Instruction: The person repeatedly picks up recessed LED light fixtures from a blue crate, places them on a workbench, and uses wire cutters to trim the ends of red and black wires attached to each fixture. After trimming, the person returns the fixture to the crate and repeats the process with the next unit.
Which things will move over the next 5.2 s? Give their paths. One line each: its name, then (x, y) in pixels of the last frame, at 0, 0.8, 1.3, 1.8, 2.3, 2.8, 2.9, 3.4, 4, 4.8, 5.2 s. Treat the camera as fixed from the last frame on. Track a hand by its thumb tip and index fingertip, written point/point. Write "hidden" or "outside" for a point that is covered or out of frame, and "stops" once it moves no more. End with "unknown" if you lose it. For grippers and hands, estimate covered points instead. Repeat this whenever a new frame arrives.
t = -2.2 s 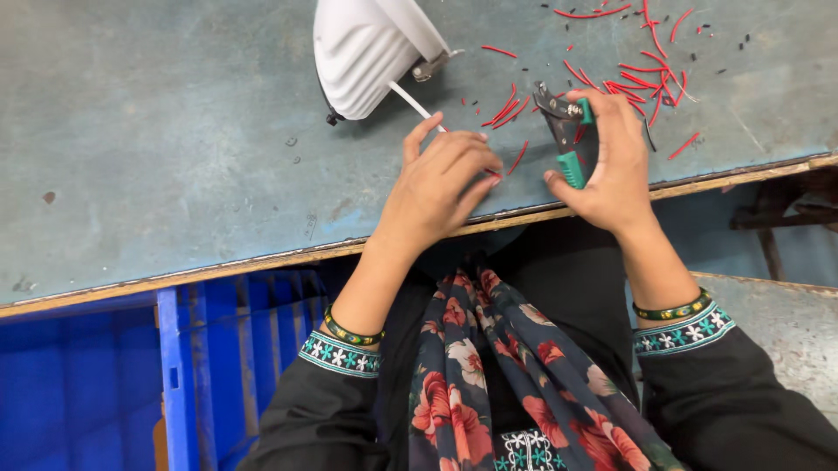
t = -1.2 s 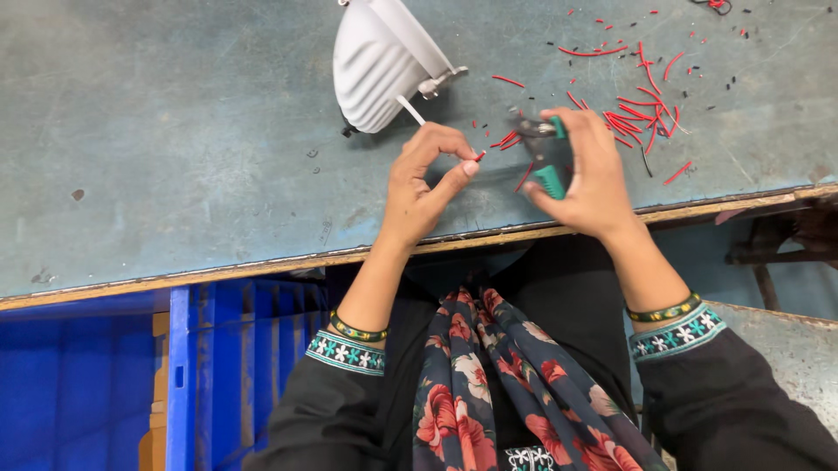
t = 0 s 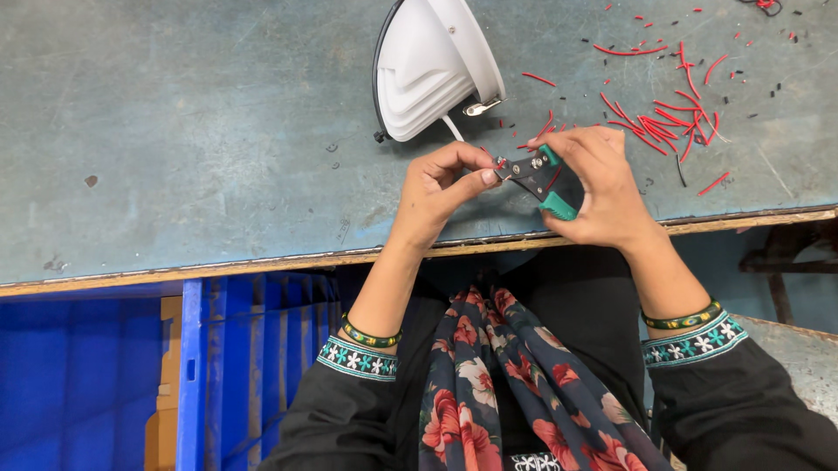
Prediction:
green-handled wire cutters: (540, 178) (541, 182) (542, 189) (524, 220) (590, 195) (585, 196) (555, 189) (545, 195) (544, 200) (523, 223) (610, 178)
left hand: (490, 173)/(491, 169) (488, 172)/(489, 169) (493, 175)/(491, 186) (474, 179)/(478, 194) (476, 182)/(485, 193) (487, 185)/(491, 183) (489, 185)/(491, 181) (488, 184)/(489, 182) (490, 187)/(491, 185) (473, 183)/(482, 202) (469, 179)/(481, 197)
right hand: (548, 211)/(538, 146) (551, 199)/(541, 156) (546, 209)/(543, 172) (529, 266)/(500, 226) (621, 238)/(567, 198) (571, 237)/(572, 165) (555, 227)/(553, 163) (550, 230)/(537, 169) (553, 226)/(537, 178) (536, 279)/(504, 233) (605, 244)/(557, 180)

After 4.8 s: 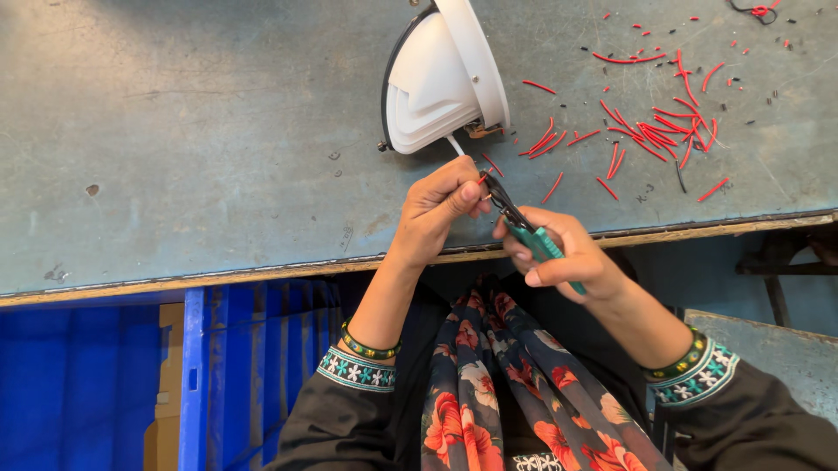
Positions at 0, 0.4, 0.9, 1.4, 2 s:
green-handled wire cutters: (522, 226) (610, 181) (690, 178) (724, 190) (776, 234)
white recessed LED light fixture: (444, 77) (442, 74) (454, 60) (509, 88) outside
left hand: (474, 187)/(482, 205) (470, 182)/(482, 200) (468, 162)/(445, 130) (473, 48)/(480, 14) outside
right hand: (537, 282)/(503, 236) (606, 247)/(557, 184) (637, 205)/(682, 141) (682, 217)/(747, 164) (718, 223)/(797, 191)

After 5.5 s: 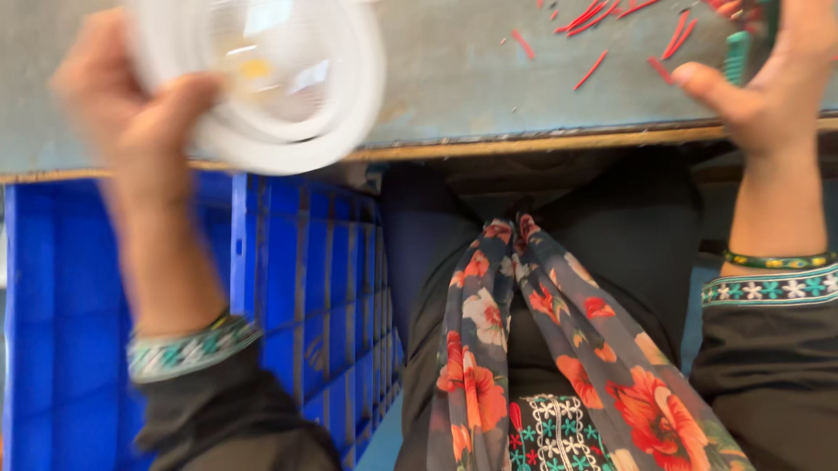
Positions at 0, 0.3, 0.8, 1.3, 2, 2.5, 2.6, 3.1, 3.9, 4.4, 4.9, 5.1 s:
green-handled wire cutters: (749, 33) (780, 3) outside outside (734, 6) (586, 35) (584, 36) (576, 47) (581, 56) (581, 59) (581, 62) (590, 58)
white recessed LED light fixture: (262, 65) (456, 1) outside outside outside outside outside outside outside stops
left hand: (211, 85)/(186, 40) (397, 13)/outside (484, 15)/outside outside outside (510, 15)/(529, 4) (510, 21)/(529, 11) (514, 24)/(532, 16) (526, 38)/(536, 25) (531, 41)/(538, 32) stops
right hand: (679, 72)/(740, 4) (701, 73)/outside (680, 68)/outside (677, 60)/outside (652, 71)/outside (557, 98)/outside (555, 98)/outside (563, 85)/outside (568, 92)/(594, 3) (569, 98)/(595, 4) (568, 101)/(590, 14) (572, 100)/outside

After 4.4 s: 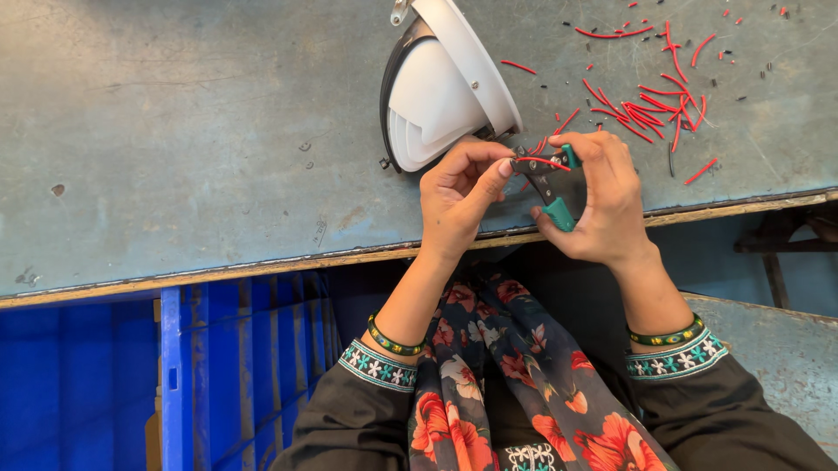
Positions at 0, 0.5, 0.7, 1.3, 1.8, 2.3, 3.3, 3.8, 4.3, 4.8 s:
green-handled wire cutters: (547, 179) (546, 181) (554, 178) (649, 146) (624, 163) (592, 188) (591, 187) (586, 188) (590, 189) (592, 216)
white recessed LED light fixture: (446, 84) (446, 84) (448, 85) (442, 76) (447, 88) (455, 88) (469, 98) (461, 103) (461, 97) (459, 92)
left hand: (505, 166)/(508, 157) (504, 168)/(507, 160) (503, 168)/(506, 159) (539, 184)/(532, 169) (547, 190)/(541, 177) (545, 192)/(548, 179) (538, 180)/(538, 168) (539, 180)/(540, 169) (543, 178)/(544, 167) (556, 197)/(540, 188)
right hand: (537, 207)/(558, 142) (535, 208)/(553, 147) (539, 208)/(567, 135) (567, 171)/(611, 124) (558, 180)/(588, 138) (562, 187)/(589, 150) (583, 211)/(599, 147) (570, 202)/(595, 154) (575, 193)/(596, 160) (574, 231)/(586, 199)

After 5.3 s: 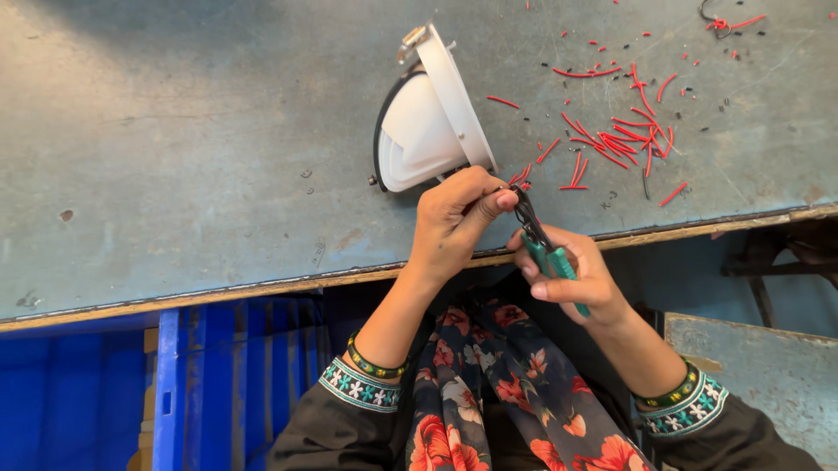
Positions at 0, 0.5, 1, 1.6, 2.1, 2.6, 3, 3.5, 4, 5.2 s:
green-handled wire cutters: (542, 246) (697, 181) (575, 235) (553, 226) (554, 227) (556, 226) (558, 230) (682, 203) (778, 217) (835, 181)
white recessed LED light fixture: (431, 115) (434, 118) (427, 118) (430, 117) (429, 117) (429, 116) (429, 115) (432, 110) (368, 80) outside
left hand: (511, 197)/(504, 198) (502, 198)/(501, 195) (509, 199)/(508, 191) (513, 200)/(510, 188) (513, 198)/(507, 187) (514, 201)/(510, 189) (515, 205)/(511, 194) (515, 186)/(519, 172) (468, 138)/(448, 101) outside
right hand: (540, 293)/(515, 246) (671, 233)/(636, 183) (554, 269)/(573, 204) (543, 255)/(569, 197) (546, 250)/(565, 203) (546, 249)/(568, 203) (552, 245)/(570, 213) (594, 273)/(594, 211) (704, 257)/(744, 185) (776, 180)/outside

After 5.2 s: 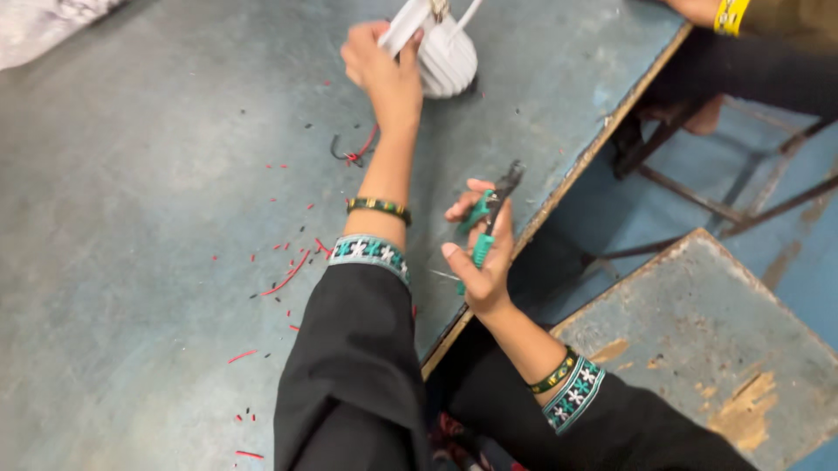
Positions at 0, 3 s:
left hand: (418, 39)/(382, 27) outside

